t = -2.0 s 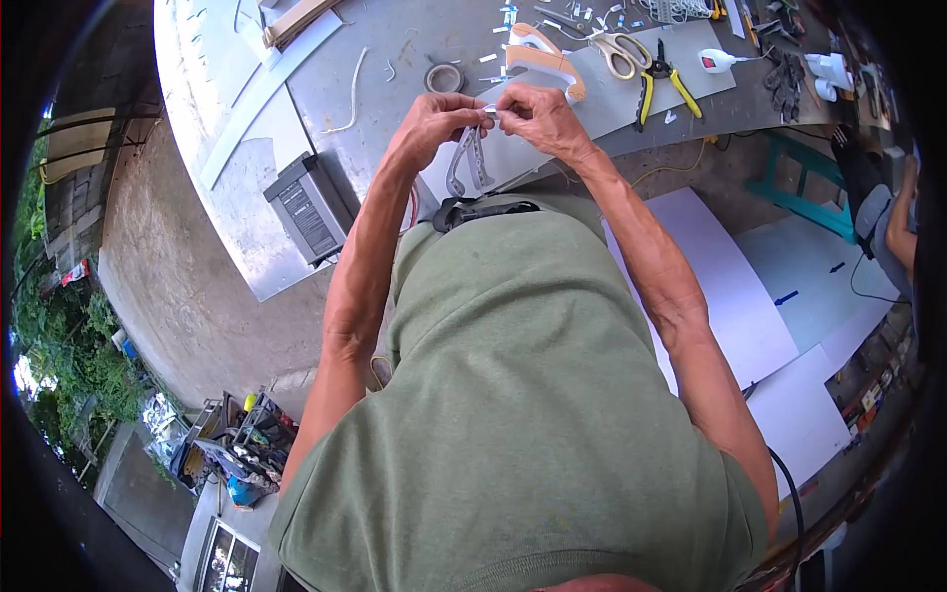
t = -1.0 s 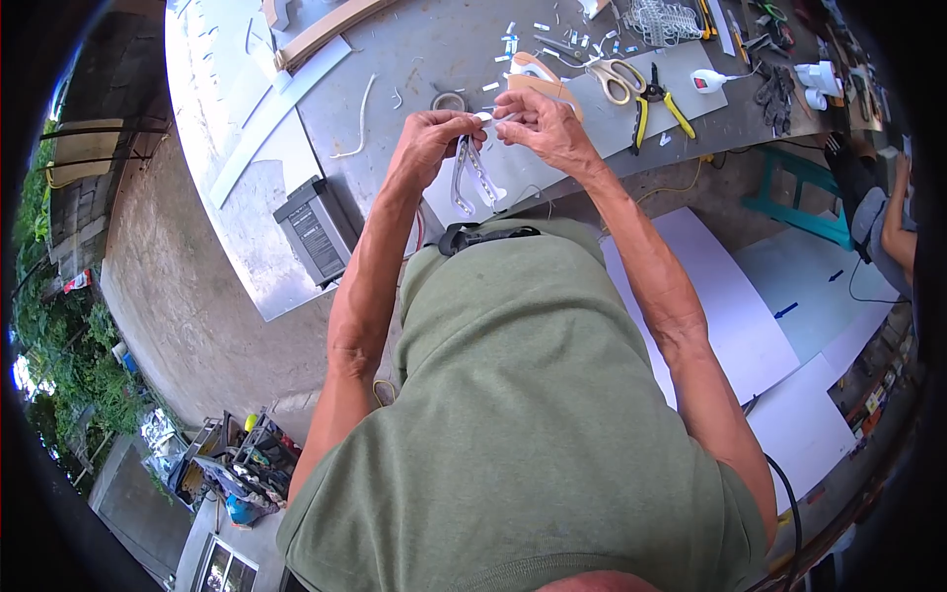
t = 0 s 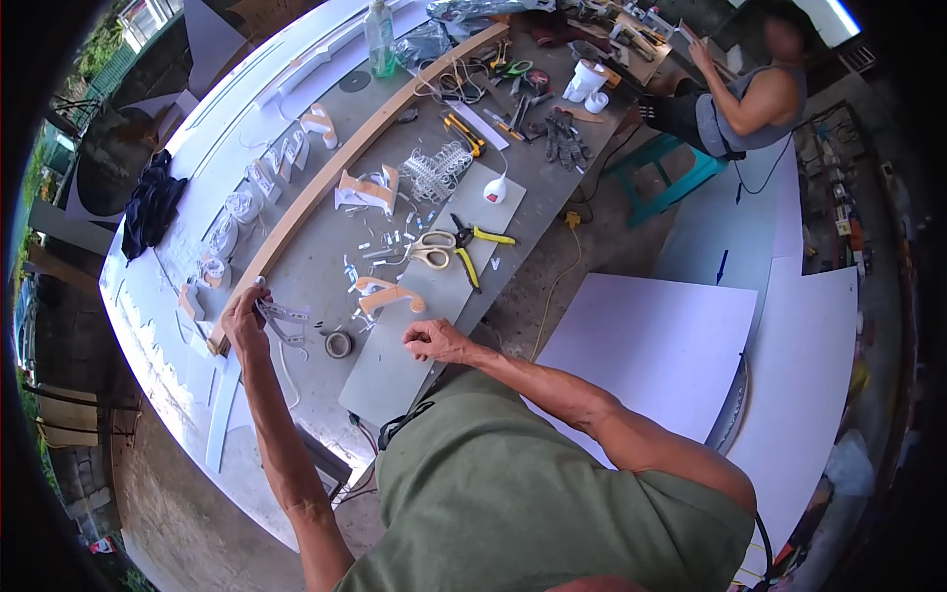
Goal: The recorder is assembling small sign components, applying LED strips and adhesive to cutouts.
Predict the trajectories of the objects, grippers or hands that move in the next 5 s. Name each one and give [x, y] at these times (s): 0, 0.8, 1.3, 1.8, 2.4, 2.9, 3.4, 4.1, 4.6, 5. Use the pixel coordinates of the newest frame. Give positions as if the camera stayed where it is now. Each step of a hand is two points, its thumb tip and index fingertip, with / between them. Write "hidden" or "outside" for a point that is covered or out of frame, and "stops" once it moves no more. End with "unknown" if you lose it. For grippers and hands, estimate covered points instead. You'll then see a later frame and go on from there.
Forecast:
white letter cutout with LED strips: [278, 315] [275, 298] [286, 301] [308, 324] [376, 363] [379, 366] [368, 340] [377, 306] [390, 324] [395, 361]
left hand: [249, 285]/[258, 286] [251, 263]/[262, 273] [262, 268]/[271, 274] [291, 286]/[302, 293] [360, 328]/[368, 328] [365, 328]/[371, 328] [394, 321]/[395, 322] [409, 308]/[405, 306] [415, 302]/[418, 301] [404, 334]/[407, 327]
right hand: [407, 346]/[407, 345] [405, 343]/[404, 340] [406, 342]/[405, 340] [402, 347]/[400, 343] [396, 324]/[392, 316] [402, 328]/[398, 321] [443, 322]/[440, 320] [441, 327]/[439, 325] [435, 311]/[436, 298] [418, 332]/[414, 318]

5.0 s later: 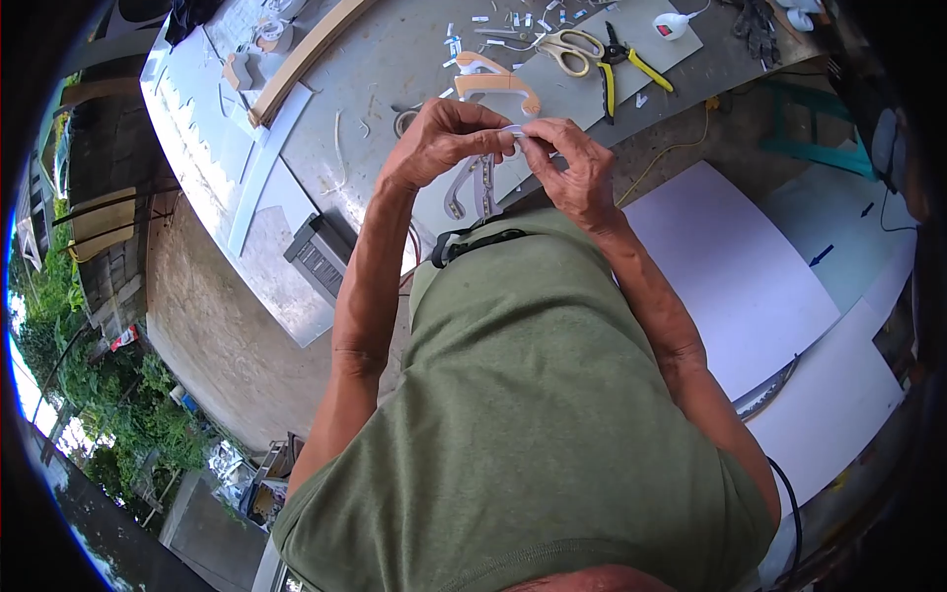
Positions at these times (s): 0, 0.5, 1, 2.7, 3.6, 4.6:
white letter cutout with LED strips: [482, 170] [482, 182] [472, 186] [473, 195] [482, 191] [495, 108]
left hand: [507, 141]/[511, 132] [491, 165]/[502, 140] [495, 162]/[501, 140] [490, 161]/[491, 153] [500, 159]/[501, 152] [486, 98]/[479, 78]
right hand: [526, 144]/[528, 125] [518, 152]/[515, 134] [523, 159]/[519, 146] [520, 157]/[516, 152] [517, 157]/[514, 148] [556, 115]/[556, 110]

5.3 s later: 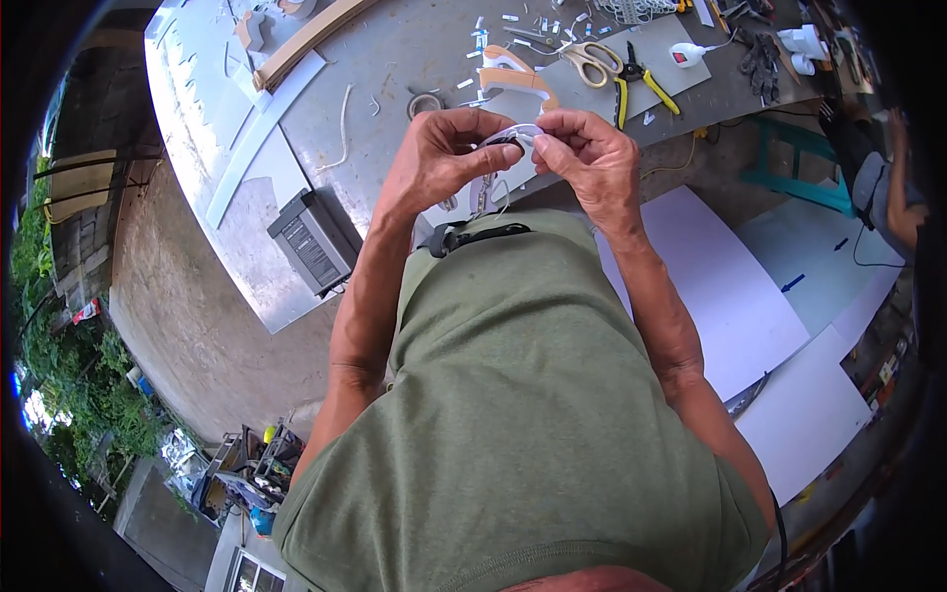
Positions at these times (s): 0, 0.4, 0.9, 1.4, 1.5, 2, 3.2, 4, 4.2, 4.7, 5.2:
white letter cutout with LED strips: [491, 166] [489, 171] [492, 176] [486, 183] [486, 184] [477, 180] [473, 192] stops
left hand: [515, 156]/[513, 134] [512, 157]/[511, 129] [514, 153]/[515, 129] [512, 151]/[512, 139] [511, 150]/[511, 141] [499, 140]/[501, 140] [495, 158]/[496, 146] [499, 159]/[488, 139] [498, 156]/[489, 141] stops
right hand: [541, 143]/[539, 123] [535, 148]/[532, 128] [536, 149]/[535, 131] [529, 148]/[530, 134] [527, 148]/[528, 135] [531, 135]/[520, 131] [519, 155]/[520, 145] stops

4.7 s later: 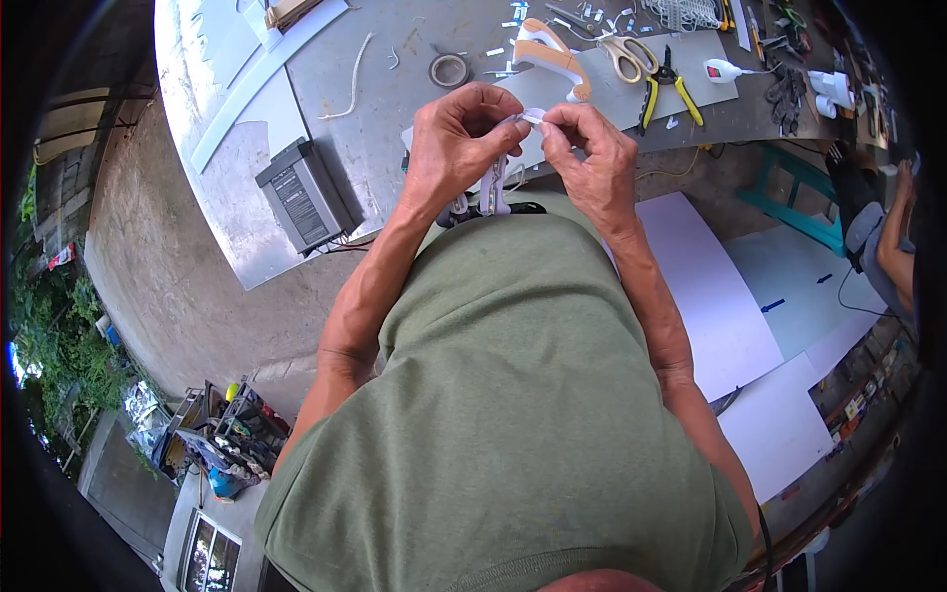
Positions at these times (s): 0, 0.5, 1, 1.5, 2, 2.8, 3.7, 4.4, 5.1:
right hand: [546, 129]/[553, 121] [545, 130]/[552, 122] [544, 127]/[552, 122] [547, 129]/[551, 122] [548, 130]/[553, 122] [567, 121]/[551, 113] [558, 134]/[555, 119] stops

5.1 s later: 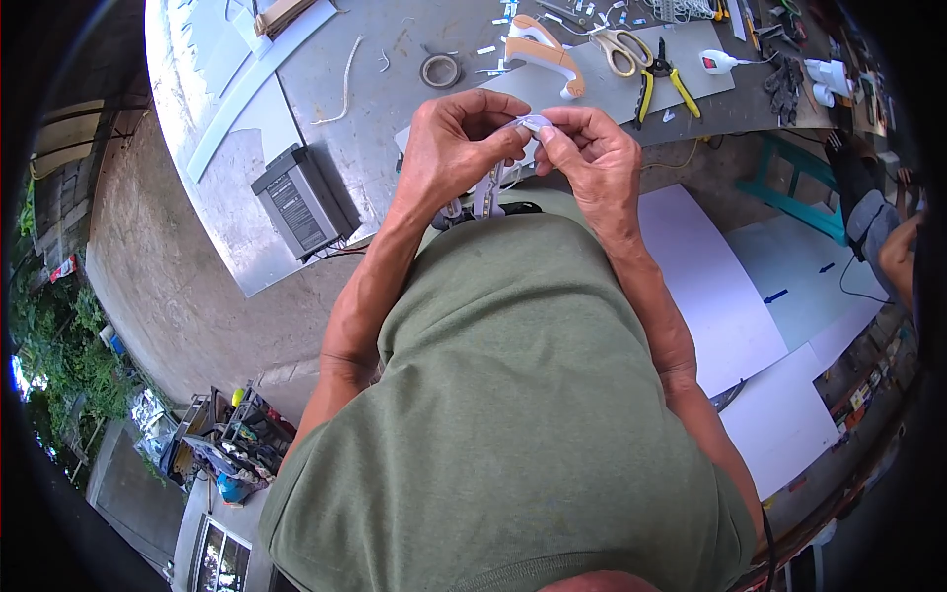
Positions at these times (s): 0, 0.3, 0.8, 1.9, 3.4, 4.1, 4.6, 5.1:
white letter cutout with LED strips: [493, 167] [492, 167] [489, 164] [383, 165] [520, 151] [571, 165] [583, 168] [571, 158]
left hand: [525, 134]/[521, 115] [530, 134]/[523, 121] [530, 130]/[523, 123] [372, 117]/[375, 107] [490, 92]/[491, 84] [576, 110]/[563, 100] [589, 126]/[575, 102] [552, 103]/[563, 93]
right hand: [546, 131]/[544, 119] [545, 130]/[543, 116] [544, 127]/[541, 115] [654, 167]/[648, 161] [717, 100]/[729, 103] [599, 113]/[589, 86] [609, 109]/[605, 92] [596, 95]/[588, 85]

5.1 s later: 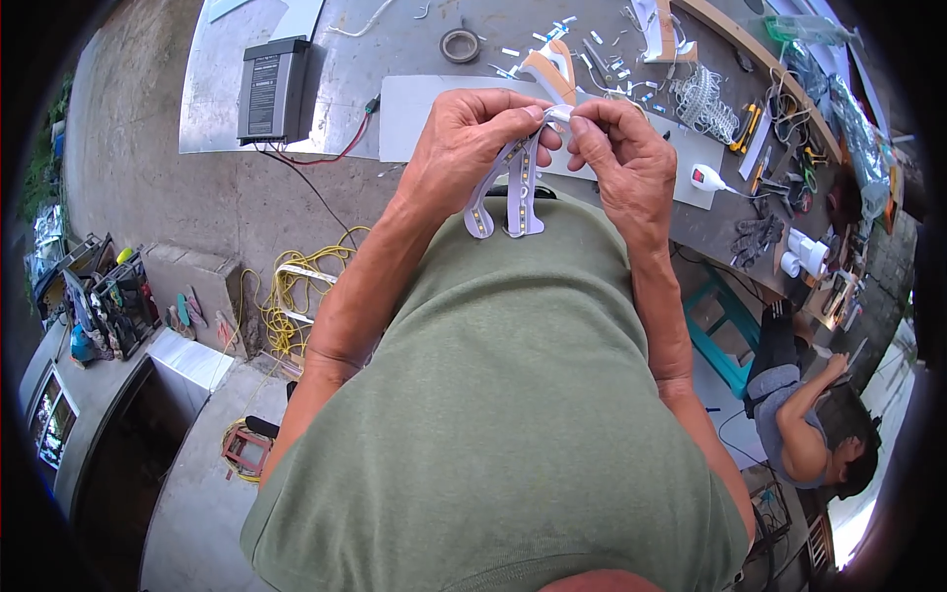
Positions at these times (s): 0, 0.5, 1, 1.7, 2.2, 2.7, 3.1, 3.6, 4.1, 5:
white letter cutout with LED strips: [519, 167] [519, 172] [521, 172] [530, 176] [537, 165] [543, 168] [546, 166] [544, 163] [528, 165] [527, 170]
left hand: [532, 111]/[549, 111] [535, 117]/[552, 114] [538, 119]/[555, 115] [565, 154]/[564, 128] [565, 150]/[560, 130] [561, 163]/[559, 139] [567, 158]/[561, 136] [568, 150]/[566, 129] [560, 126]/[561, 117] [563, 131]/[561, 123]
right hand: [576, 126]/[574, 116] [575, 128]/[573, 119] [582, 131]/[578, 122] [590, 146]/[594, 127] [591, 145]/[597, 127] [584, 156]/[596, 137] [589, 154]/[602, 136] [593, 147]/[606, 131] [582, 147]/[592, 103] [583, 140]/[589, 120]

